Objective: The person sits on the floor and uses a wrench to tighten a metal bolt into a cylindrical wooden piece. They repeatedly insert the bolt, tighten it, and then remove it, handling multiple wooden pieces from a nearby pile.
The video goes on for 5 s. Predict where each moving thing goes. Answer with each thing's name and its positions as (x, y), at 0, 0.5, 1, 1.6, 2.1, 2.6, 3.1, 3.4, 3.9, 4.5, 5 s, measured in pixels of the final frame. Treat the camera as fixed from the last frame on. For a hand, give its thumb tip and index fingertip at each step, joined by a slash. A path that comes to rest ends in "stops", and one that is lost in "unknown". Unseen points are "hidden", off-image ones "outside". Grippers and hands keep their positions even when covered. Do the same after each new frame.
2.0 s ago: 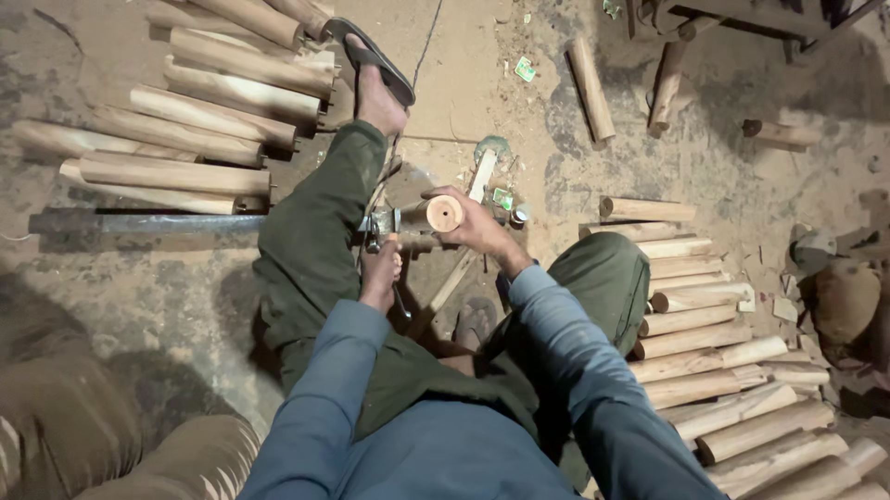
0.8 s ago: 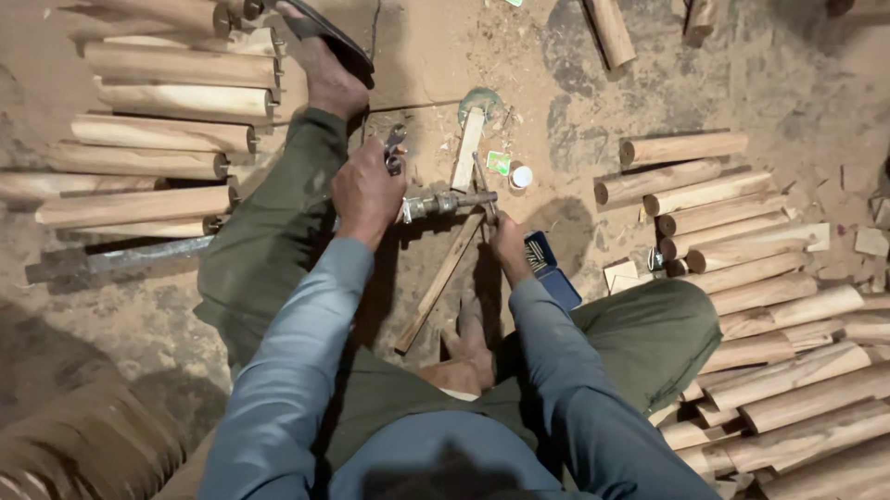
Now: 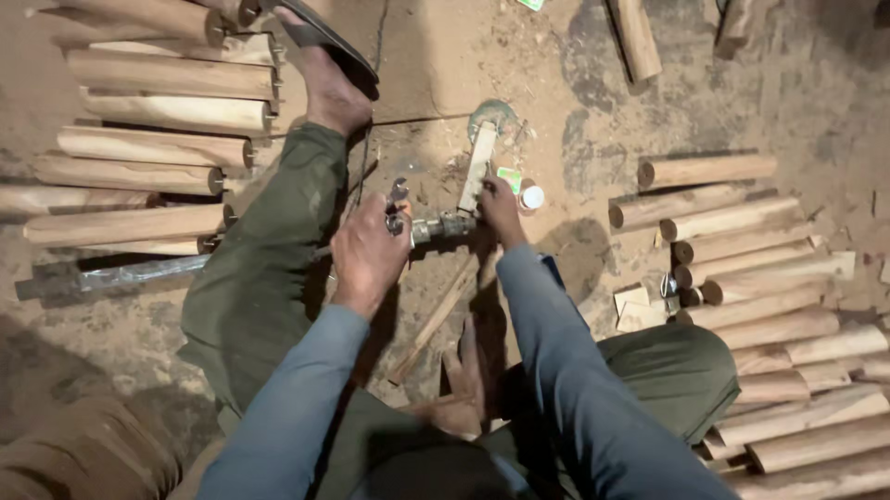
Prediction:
wooden cylinder with drilled end: hidden hidden hidden hidden (404, 262) (402, 251) (414, 226) (410, 242) (405, 267) (399, 296) (395, 299)
long metal pipe clamp: (428, 231) (422, 235) (431, 233) (420, 236) (421, 238) (422, 233) (437, 227) (440, 209) (440, 220) (370, 276) (366, 270)
small open-end wrench: (399, 192) (394, 197) (407, 196) (393, 192) (397, 197) (391, 187) (407, 193) (410, 197) (412, 205) (375, 300) (377, 306)
long ring wrench: (395, 225) (391, 226) (401, 229) (388, 223) (392, 225) (388, 217) (400, 224) (403, 226) (408, 235) (381, 326) (379, 320)
left hand: (405, 205)/(387, 209) (404, 212)/(387, 211) (415, 207)/(393, 214) (403, 210)/(386, 209) (400, 212)/(386, 212) (403, 209)/(385, 208) (407, 206)/(400, 204) (407, 208)/(398, 212) (418, 219)/(404, 218) (425, 328)/(382, 281) (408, 323)/(384, 279)
right hand: (480, 190)/(483, 178) (502, 265)/(507, 261) (489, 158)/(489, 158) (501, 256)/(504, 256) (507, 276)/(507, 277) (521, 271)/(520, 275) (543, 198)/(535, 204) (523, 114)/(515, 126) (537, 207)/(536, 211) (455, 256)/(459, 222) (444, 256)/(452, 223)

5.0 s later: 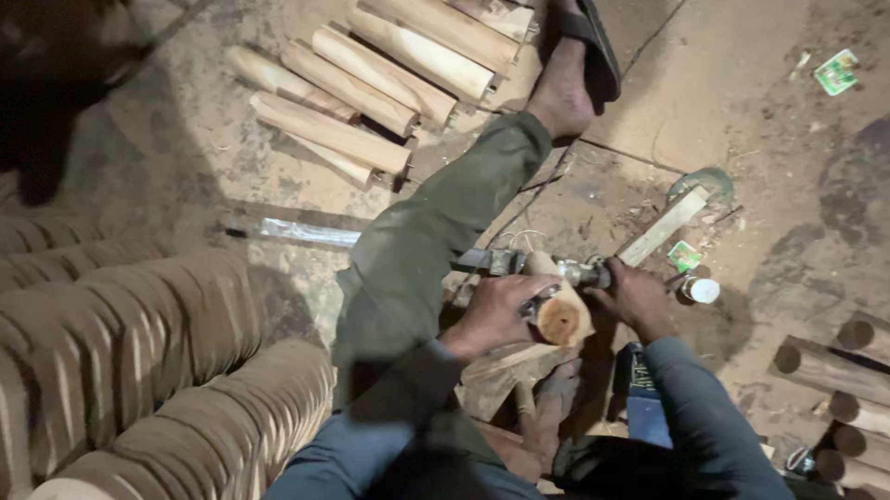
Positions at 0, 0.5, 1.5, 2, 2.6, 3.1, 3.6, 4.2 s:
wooden cylinder with drilled end: (556, 301) (545, 287) (560, 273) stops
long metal pipe clamp: (506, 262) (528, 254) stops
small open-end wrench: (535, 299) (507, 280) (519, 319) (562, 350) (541, 375) (541, 354) (541, 349) (541, 357)
long ring wrench: (530, 312) (500, 297) (513, 363) (533, 388) (530, 426) (524, 395) (521, 376) (521, 382)
metal bolt: hidden hidden hidden (696, 337) (573, 404) (574, 398) (563, 398) (563, 398)
left hand: (555, 331)/(558, 279) (537, 319)/(524, 280) (529, 331)/(531, 330) (572, 369)/(563, 378) (554, 382)/(559, 391) (556, 366)/(550, 375) (552, 362)/(544, 375) (554, 373)/(542, 388)
right hand: (585, 290)/(608, 264) (670, 316)/(676, 318) (659, 356)/(655, 353) (703, 341)/(716, 326) (585, 432)/(593, 423) (580, 424)/(587, 417) (572, 434)/(579, 427) (562, 415)/(574, 416)

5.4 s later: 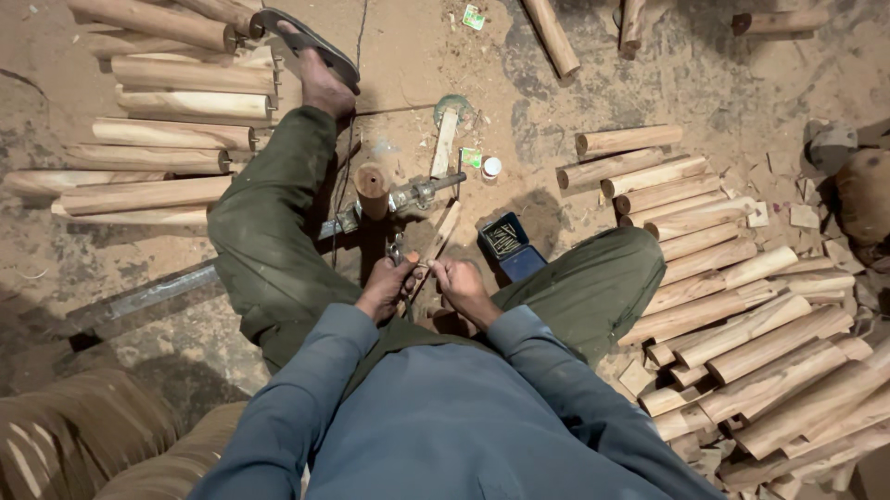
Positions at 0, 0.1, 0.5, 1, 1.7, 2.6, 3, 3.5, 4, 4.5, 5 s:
long ring wrench: (403, 285) (403, 286) (406, 287) (413, 283) (424, 281) (433, 282) (432, 283) (430, 280) (426, 279) stops
metal bolt: (427, 264) (429, 268) (421, 261) (401, 302) (443, 255) (441, 256) (439, 256) (437, 253) stops
left hand: (416, 258)/(416, 272) (415, 257)/(415, 271) (411, 253)/(413, 264) (407, 250)/(416, 257) (414, 250)/(418, 244) (421, 248)/(424, 246) stops
right hand: (429, 264)/(436, 270) (429, 265)/(436, 272) (428, 267)/(427, 270) (410, 297)/(403, 291) (443, 260)/(443, 255) (440, 259)/(443, 251) (440, 262)/(441, 251) (435, 257)/(439, 254) (437, 254)/(435, 265) stops

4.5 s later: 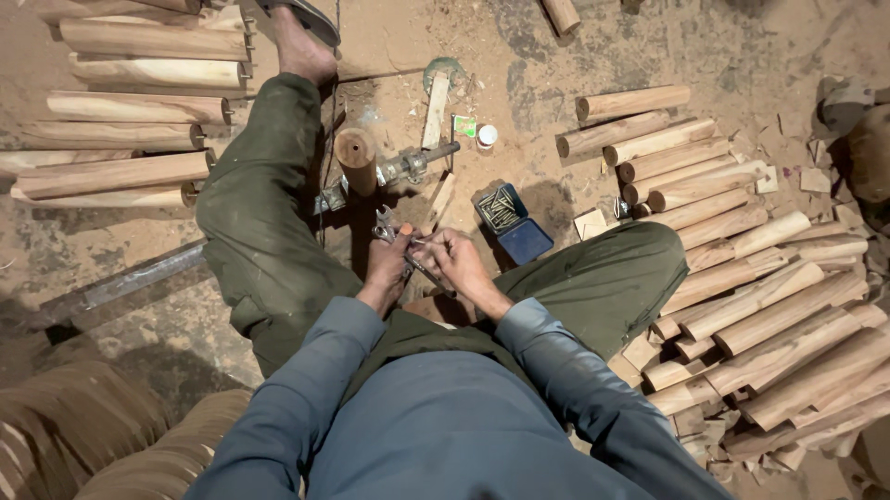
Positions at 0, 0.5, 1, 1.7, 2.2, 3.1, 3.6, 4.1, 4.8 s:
small open-end wrench: (391, 233) (390, 231) (389, 229) (381, 248) (403, 333) outside (232, 271) outside (185, 121)
long ring wrench: (416, 264) (415, 263) (406, 268) (412, 292) (406, 369) outside (234, 400) (144, 95) (177, 155)
metal bolt: (421, 242) (424, 242) (432, 230) (419, 251) (442, 355) (419, 318) (408, 301) (488, 157) (472, 163)
left hand: (409, 226)/(418, 233) (411, 226)/(417, 232) (416, 232)/(416, 226) (410, 247)/(410, 247) (436, 347)/(427, 345) outside/(43, 494) outside (182, 73)/(185, 25) (204, 154)/(224, 158)
right hand: (430, 242)/(428, 251) (427, 245)/(432, 249) (442, 230)/(439, 241) (420, 262)/(424, 251) (450, 356)/(442, 369) (443, 377)/(434, 336) (434, 296)/(430, 283) (483, 153)/(486, 148) (478, 165)/(480, 160)

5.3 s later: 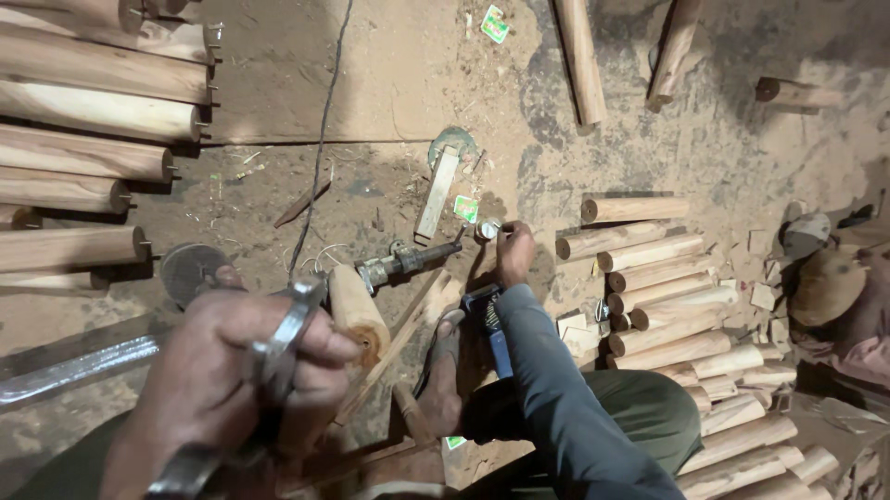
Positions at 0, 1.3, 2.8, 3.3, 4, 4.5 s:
small open-end wrench: (289, 326) (306, 181) (360, 261) (358, 250) (375, 245) (371, 244)
long ring wrench: (222, 458) (327, 386) (357, 304) (348, 295) hidden hidden
metal bolt: (496, 231) (489, 249) (389, 315) (381, 305) (396, 299) (396, 292)
flat wooden plank: (396, 346) (396, 346) (396, 346) (400, 320) (602, 351) (458, 456)
left hand: (320, 332)/(323, 351) (308, 263)/(293, 98) (385, 316)/(385, 302) (380, 307)/(384, 296) (390, 302)/(384, 290) (398, 304)/(390, 287)
right hand: (502, 230)/(505, 227) (512, 254)/(513, 246) (456, 291)/(459, 277) (391, 306)/(399, 314) (516, 368)/(529, 355) (480, 492)/(505, 446)

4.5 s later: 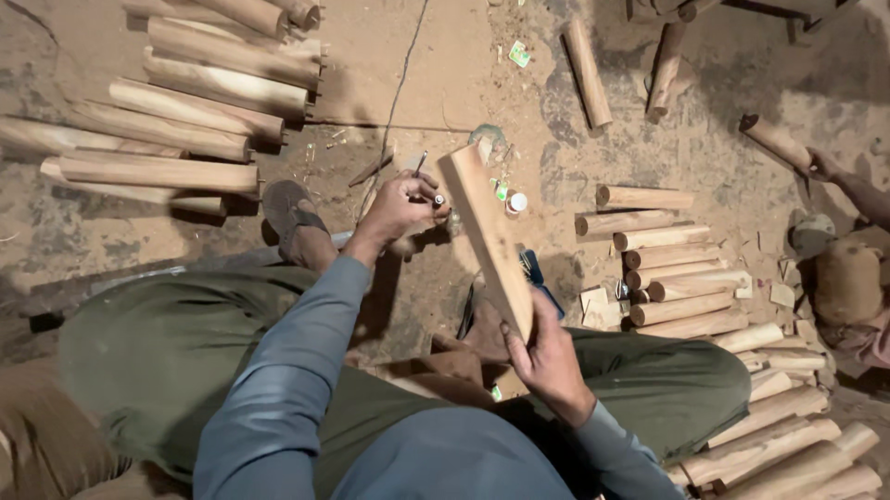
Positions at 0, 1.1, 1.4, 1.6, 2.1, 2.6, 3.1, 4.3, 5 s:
wooden cylinder with drilled end: (430, 212) (416, 210) (425, 207) (422, 207) (426, 209) (433, 214) (411, 231) stops
small open-end wrench: (420, 167) (404, 186) (409, 178) (411, 182) (414, 183) (408, 186) (401, 189) (428, 269) (439, 261)
long ring wrench: hidden hidden hidden hidden hidden hidden (403, 276) (503, 269) (467, 231)
metal bolt: (438, 200) (437, 205) (437, 206) (437, 206) (437, 206) (437, 206) (437, 206) (427, 226) (431, 228)
flat wooden plank: (489, 243) (458, 238) (753, 336) (454, 213) (547, 295) (505, 268) (447, 302) (375, 301) (375, 301)
left hand: (439, 214)/(433, 204) (439, 235)/(418, 190) (441, 235)/(419, 191) (443, 235)/(420, 188) (439, 236)/(420, 194) (432, 236)/(422, 197) (403, 196)/(413, 189) (433, 240)/(421, 214) (440, 243)/(430, 219)
right hand: (507, 330)/(525, 288) (481, 307)/(497, 279) (592, 308)/(600, 282) (503, 276)/(514, 263) (511, 281)/(523, 258) (485, 272)/(485, 265) (449, 281)/(444, 283) (511, 277)/(500, 282) (482, 234)/(486, 228)

